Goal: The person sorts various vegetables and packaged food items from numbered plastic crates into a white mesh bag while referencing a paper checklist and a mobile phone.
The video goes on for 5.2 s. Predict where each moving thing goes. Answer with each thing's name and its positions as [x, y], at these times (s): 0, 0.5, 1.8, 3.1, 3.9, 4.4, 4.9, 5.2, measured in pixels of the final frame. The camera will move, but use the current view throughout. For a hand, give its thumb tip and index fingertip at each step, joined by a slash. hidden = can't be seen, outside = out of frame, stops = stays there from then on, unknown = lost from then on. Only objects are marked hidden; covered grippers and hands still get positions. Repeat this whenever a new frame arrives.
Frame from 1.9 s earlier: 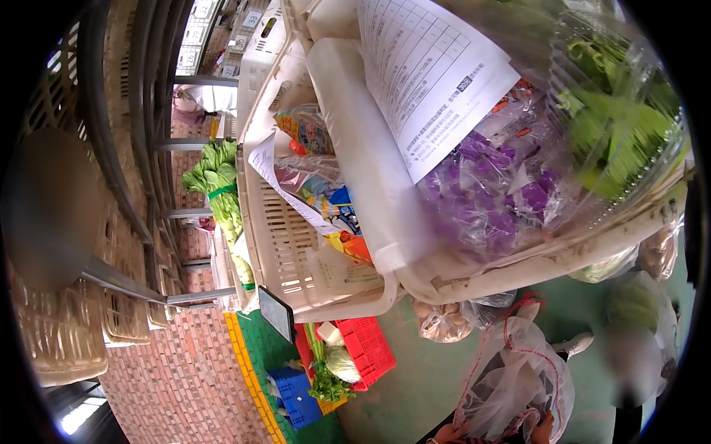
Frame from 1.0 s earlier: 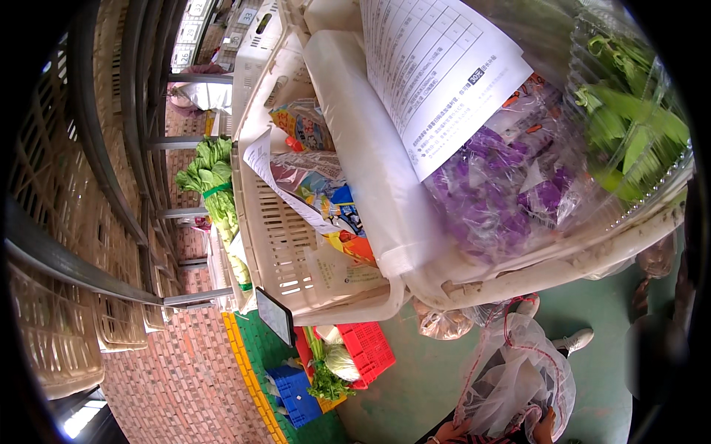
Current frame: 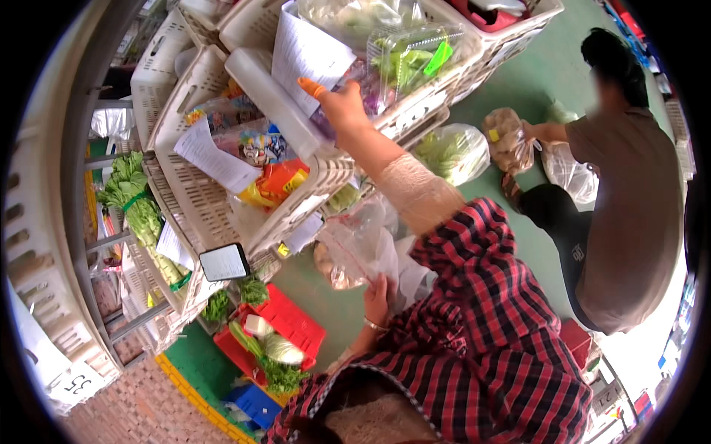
white mesh bag with red drawstring: [372, 250] [378, 227] [497, 149] [512, 137] [473, 175] [506, 181] stops
paper checklist: [308, 61] [340, 64] [448, 198] [527, 239] [532, 230] [557, 231] [561, 226] [542, 212]
left hand: [380, 272]/[388, 280] [393, 264]/[404, 272] [471, 282]/[491, 250] [546, 292]/[547, 281] [515, 265]/[520, 253] [529, 255]/[540, 248] [542, 257]/[552, 253] [525, 244]/[537, 245]
right hand: [312, 85]/[351, 77] [341, 73]/[361, 68] unknown

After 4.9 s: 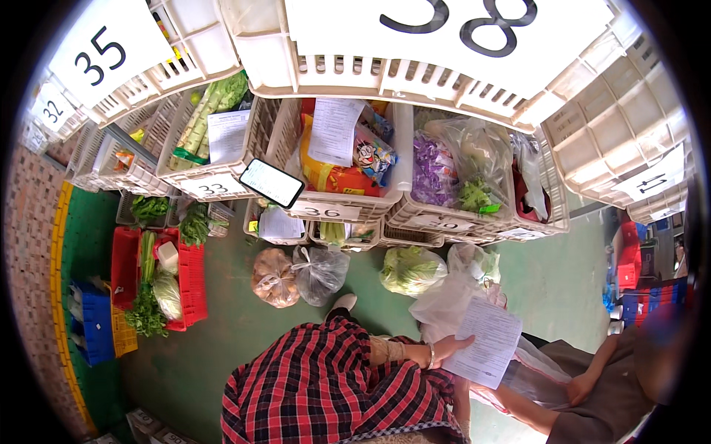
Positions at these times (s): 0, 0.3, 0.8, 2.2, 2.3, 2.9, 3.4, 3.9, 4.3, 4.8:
white mesh bag with red drawstring: [450, 307] [446, 305] [466, 321] [427, 324] stops
paper checklist: [482, 342] [471, 331] [403, 309] [313, 382] [318, 390] [362, 398] [362, 355] [345, 325] [346, 327] [340, 325]
left hand: [474, 337]/[477, 344] [463, 329]/[466, 338] [388, 308]/[397, 314] [306, 393]/[314, 384] [308, 401]/[316, 390] [340, 406]/[350, 394] [346, 368]/[350, 356] [331, 338]/[339, 334] [327, 332]/[336, 329] [316, 331]/[323, 319]
right hand: [483, 356]/[476, 345] [456, 356]/[448, 346] [465, 363]/[461, 352] [402, 398]/[402, 389] [393, 373]/[385, 372] [378, 406]/[378, 393] [383, 365]/[385, 352] [358, 281]/[367, 272] [361, 317]/[369, 311] [369, 329]/[368, 325]

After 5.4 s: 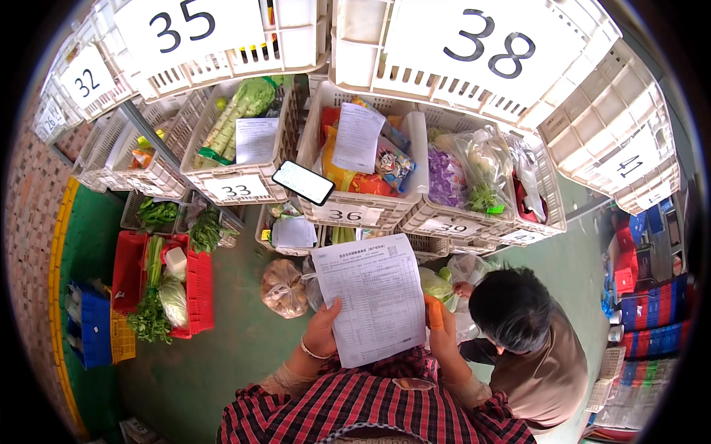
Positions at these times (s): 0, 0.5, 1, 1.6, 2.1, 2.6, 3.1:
white mesh bag with red drawstring: [464, 322] [464, 322] [464, 322] [429, 290] [424, 291] [422, 310] [423, 316]
paper checklist: [371, 300] [367, 290] [362, 316] [367, 348] [377, 343] [399, 343] [374, 337]
left hand: [339, 300]/[353, 286] [343, 284]/[352, 276] [371, 297]/[384, 305] [371, 331]/[374, 318] [386, 327]/[385, 318] [404, 327]/[394, 311] [383, 314]/[386, 316]
right hand: [432, 303]/[416, 296] [430, 331]/[432, 323] [425, 350]/[440, 341] [380, 338]/[390, 324] [399, 329]/[407, 318] [374, 352]/[373, 354] [387, 376]/[392, 380]

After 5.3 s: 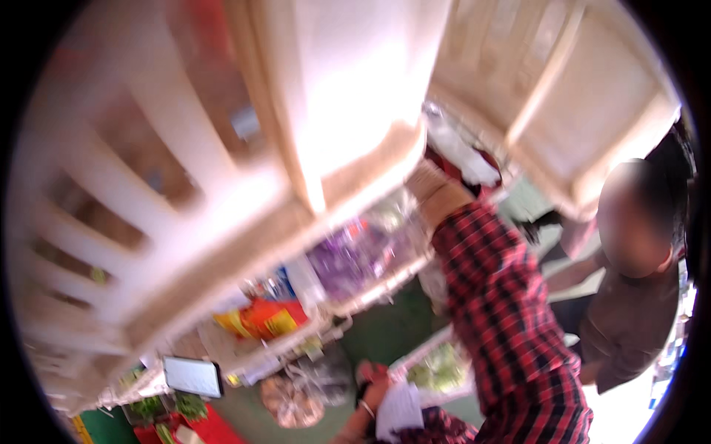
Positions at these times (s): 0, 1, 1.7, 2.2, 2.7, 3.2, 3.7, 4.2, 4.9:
white mesh bag with red drawstring: [431, 369] [431, 373] [441, 372] [471, 397] [444, 371] [437, 372] [444, 375] [458, 366] [446, 369]
paper checklist: [399, 411] [407, 419] [412, 424] outside [411, 429] [419, 423] [413, 421] [433, 415] [421, 418]
clear bag of pale vegetables: [398, 216] [477, 348] [458, 370] [458, 370] [458, 370] [458, 370] [458, 370] hidden hidden
long purple snack pack: [353, 253] [353, 253] [334, 236] [526, 288] [426, 375] stops
clear bag of purple packets: hidden hidden hidden [362, 298] [362, 298] [346, 244] [504, 284] [457, 377] [457, 377]
small pack of orange-brown buns: hidden hidden hidden [318, 248] [318, 248] [318, 248] [318, 248] [360, 243] [446, 353]
left hand: [393, 387]/[394, 382] [391, 399]/[399, 396] [393, 404]/[398, 401] [397, 401]/[402, 396] [395, 401]/[404, 395] [402, 400]/[405, 396] [398, 392]/[403, 386] [419, 391]/[423, 386] [400, 395]/[407, 388]
right hand: [358, 151]/[362, 139] [518, 327]/[509, 325] [339, 263]/[353, 241] [620, 243]/[600, 236] [452, 403]/[444, 380] [352, 236]/[351, 239] [584, 290]/[567, 274] [350, 238]/[353, 210] [458, 331]/[408, 267]

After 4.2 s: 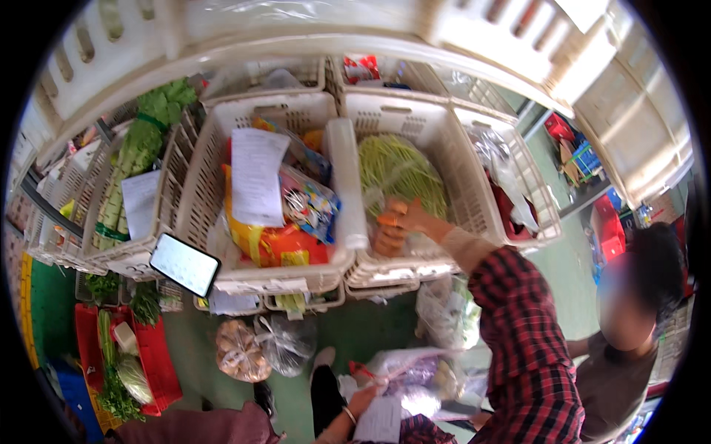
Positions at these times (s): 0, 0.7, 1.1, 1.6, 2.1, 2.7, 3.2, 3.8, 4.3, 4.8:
white mesh bag with red drawstring: [422, 383] [414, 379] [396, 378] [421, 378] [391, 383] [374, 372] [375, 374] [393, 370] [405, 378] [400, 390]
paper checklist: [379, 421] [369, 417] [369, 415] [370, 412] [368, 424] hidden hidden hidden [374, 420] [374, 440]
small pack of orange-brown buns: [390, 228] [409, 367] stops
bag of long green stalks: [400, 178] [400, 178] [390, 177] [532, 253] [415, 383] stops
pale yellow food pack: hidden hidden hidden [362, 170] [362, 170] [362, 170] [362, 170] [362, 170] [442, 155] [492, 383]
small bag of reddish nuts: hidden hidden hidden [392, 178] [392, 178] [392, 178] [392, 178] [392, 178] [439, 184] [454, 308]
left hand: [377, 391]/[381, 388] [360, 386]/[368, 382] [364, 395]/[368, 388] [365, 379]/[374, 375] [359, 393]/[369, 389] [375, 388]/[383, 385] [375, 389]/[382, 387] [363, 380]/[369, 380] [368, 390]/[377, 387] [375, 404]/[379, 395]
right hand: [393, 215]/[403, 193] [467, 326]/[450, 249] [392, 188]/[404, 173] [584, 300]/[576, 287] [407, 207]/[412, 188] [420, 197]/[435, 194] [409, 199]/[421, 193] [375, 202]/[384, 195] [489, 171]/[475, 163] [535, 399]/[522, 387]

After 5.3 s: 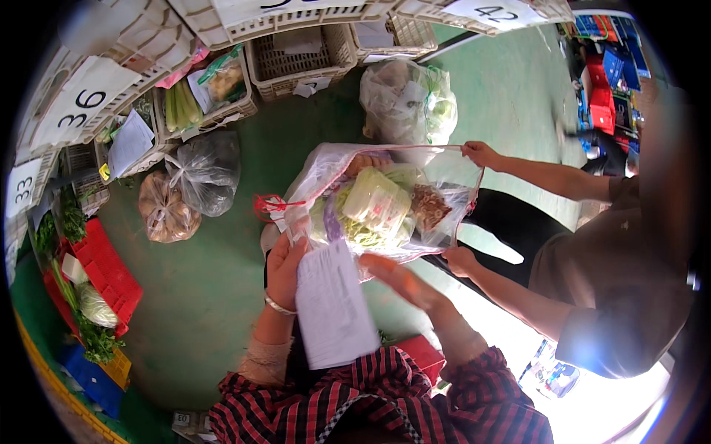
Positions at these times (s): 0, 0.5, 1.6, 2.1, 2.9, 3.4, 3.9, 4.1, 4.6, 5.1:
white mesh bag with red drawstring: [378, 202] [357, 220] [362, 223] [383, 258] [392, 267] stops
paper checklist: [333, 305] [363, 233] hidden hidden hidden hidden hidden hidden hidden hidden
white plastic crate number 38: hidden hidden hidden hidden hidden hidden hidden hidden [185, 318] [223, 211]
left hand: [310, 244]/[314, 223] [284, 267]/[288, 250] [375, 347]/[381, 322] [242, 409]/[257, 383] unknown
right hand: [398, 277]/[369, 256] [383, 265]/[366, 242] [547, 297]/[533, 302] [593, 325]/[578, 321] [595, 292]/[623, 270] unknown

